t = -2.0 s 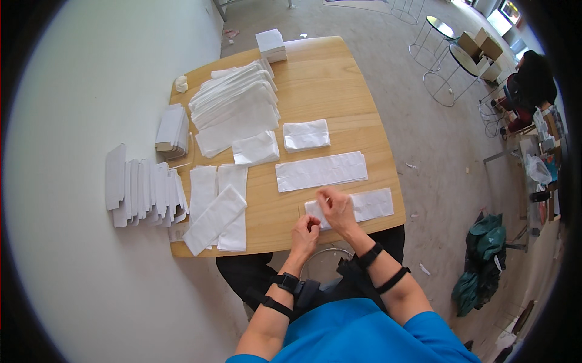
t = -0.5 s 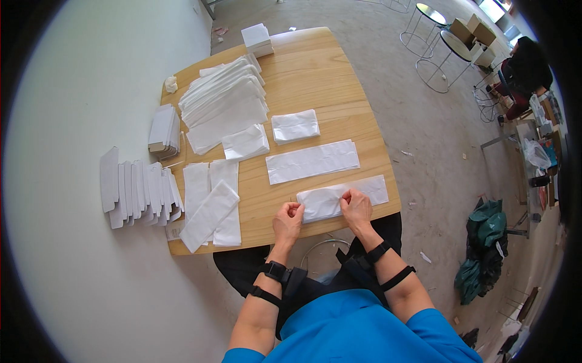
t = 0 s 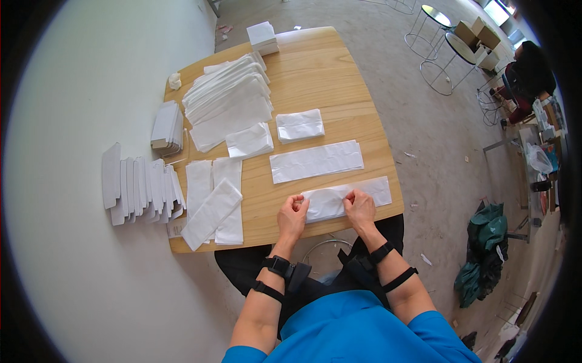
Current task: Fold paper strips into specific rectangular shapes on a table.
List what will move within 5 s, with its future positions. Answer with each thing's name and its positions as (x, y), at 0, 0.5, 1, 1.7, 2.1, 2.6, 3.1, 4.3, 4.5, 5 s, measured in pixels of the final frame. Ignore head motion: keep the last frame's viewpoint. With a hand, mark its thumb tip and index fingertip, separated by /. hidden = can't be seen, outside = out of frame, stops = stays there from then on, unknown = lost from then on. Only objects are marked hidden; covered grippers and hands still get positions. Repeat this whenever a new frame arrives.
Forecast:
white paper strip: (342, 199) (342, 198) (341, 199) (348, 196) (348, 197) (347, 191) (384, 189) stops
white paper strip: (316, 161) (316, 161) (316, 161) (316, 161) (316, 161) (316, 161) (316, 161) (300, 184) (298, 201) (305, 207)
left hand: (308, 200)/(302, 199) (310, 198)/(303, 201) (309, 200)/(303, 203) (307, 206)/(302, 208) (306, 206)/(301, 209) (308, 200)/(312, 201) (289, 196)/(295, 195) (260, 186)/(268, 178) (247, 206)/(252, 199) (260, 212)/(261, 212)

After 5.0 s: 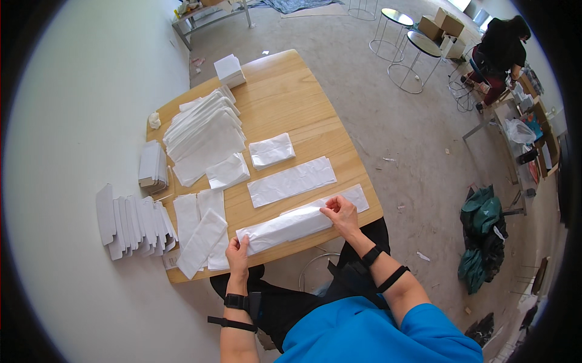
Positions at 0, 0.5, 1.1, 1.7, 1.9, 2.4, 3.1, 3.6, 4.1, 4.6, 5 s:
white paper strip: (355, 197) (355, 197) (355, 197) (355, 197) (355, 197) (355, 197) (355, 197) (355, 197) (330, 208) (333, 206) (310, 209)
white paper strip: (286, 226) (288, 226) (283, 227) (283, 229) (283, 229) (281, 228) (281, 227) (276, 227) (254, 236) stops
left hand: (246, 236)/(247, 236) (252, 235)/(248, 239) (312, 220)/(313, 218) (316, 217)/(315, 218) (316, 217)/(315, 220) (311, 216)/(312, 221) (310, 216)/(310, 222) (242, 232)/(246, 232) (321, 223)/(321, 215) (325, 222)/(322, 202) (306, 221)/(290, 208)
right hand: (322, 209)/(329, 205) (322, 209)/(329, 208) (322, 208)/(328, 207) (319, 220)/(325, 215) (318, 221)/(324, 215) (325, 218)/(330, 212) (329, 207)/(332, 195) (329, 214)/(326, 202) (361, 200)/(368, 197) (361, 201)/(364, 198) (311, 227)/(312, 211)

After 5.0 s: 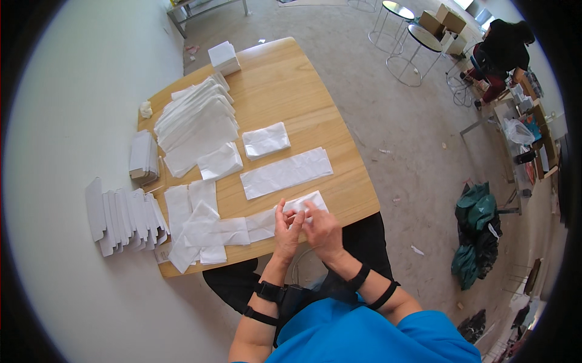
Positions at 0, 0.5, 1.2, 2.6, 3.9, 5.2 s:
white paper strip: (306, 203) (301, 212) (299, 213) (303, 212) hidden hidden
white paper strip: (248, 229) (248, 229) (248, 229) (253, 226) (310, 210) (312, 209)
left hand: (301, 214)/(285, 201) (283, 211)/(263, 200) (283, 214)/(266, 199) (196, 234)/(187, 238) unknown
right hand: (306, 221)/(308, 204) (325, 201)/(329, 204) (321, 201)/(326, 204) (342, 211)/(343, 216) (353, 189)/(349, 188) (357, 191)/(359, 190)

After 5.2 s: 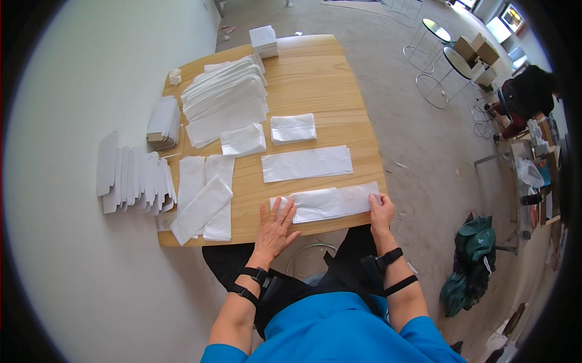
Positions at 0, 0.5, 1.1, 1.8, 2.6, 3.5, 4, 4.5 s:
white paper strip: (325, 203) (330, 199) (331, 199) (334, 195) (332, 199) (336, 200) (366, 197) (366, 197)
right hand: (371, 195)/(372, 195) (311, 204)/(309, 200) (309, 205)/(310, 202) (323, 202)/(325, 205) (330, 199)/(333, 201) (328, 206)/(330, 199) (292, 179)/(298, 174) (292, 169)/(296, 170)

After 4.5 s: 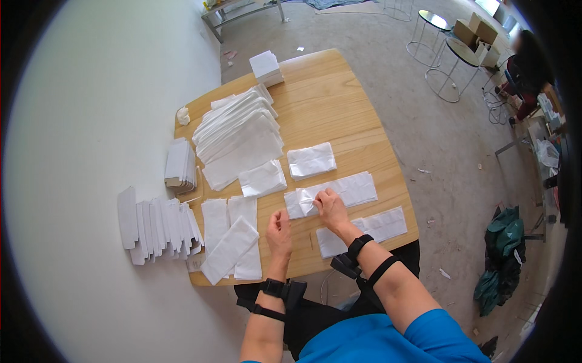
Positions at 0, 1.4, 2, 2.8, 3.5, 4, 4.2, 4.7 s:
white paper strip: (330, 191) (318, 241) stops
left hand: (285, 210)/(287, 211) (279, 244)/(278, 246) (346, 235)/(347, 233) (348, 232)/(347, 235) (347, 231)/(347, 235) stops
right hand: (314, 201)/(318, 201) (356, 230)/(364, 228) (357, 229)/(363, 228) (352, 236)/(358, 231) (356, 233)/(361, 221) (358, 234)/(365, 222) (358, 229)/(368, 213) (362, 230)/(358, 218)

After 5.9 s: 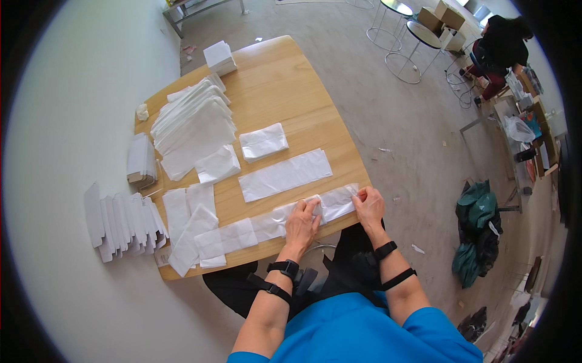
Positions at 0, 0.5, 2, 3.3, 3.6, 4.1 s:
white paper strip: (328, 204) (325, 208) (299, 216) (301, 214) hidden hidden
white paper strip: (253, 231) (246, 234) (246, 234) (250, 235) (300, 219) (307, 213)
left hand: (318, 217)/(317, 204) (314, 219)/(301, 198) (279, 218)/(267, 210) (278, 244)/(273, 241) (297, 246)/(273, 222) (290, 244)/(273, 221)
right hand: (355, 198)/(362, 196) (343, 203)/(352, 190) (323, 201)/(329, 204) (282, 228)/(281, 232) (340, 200)/(336, 199) (346, 192)/(343, 194)

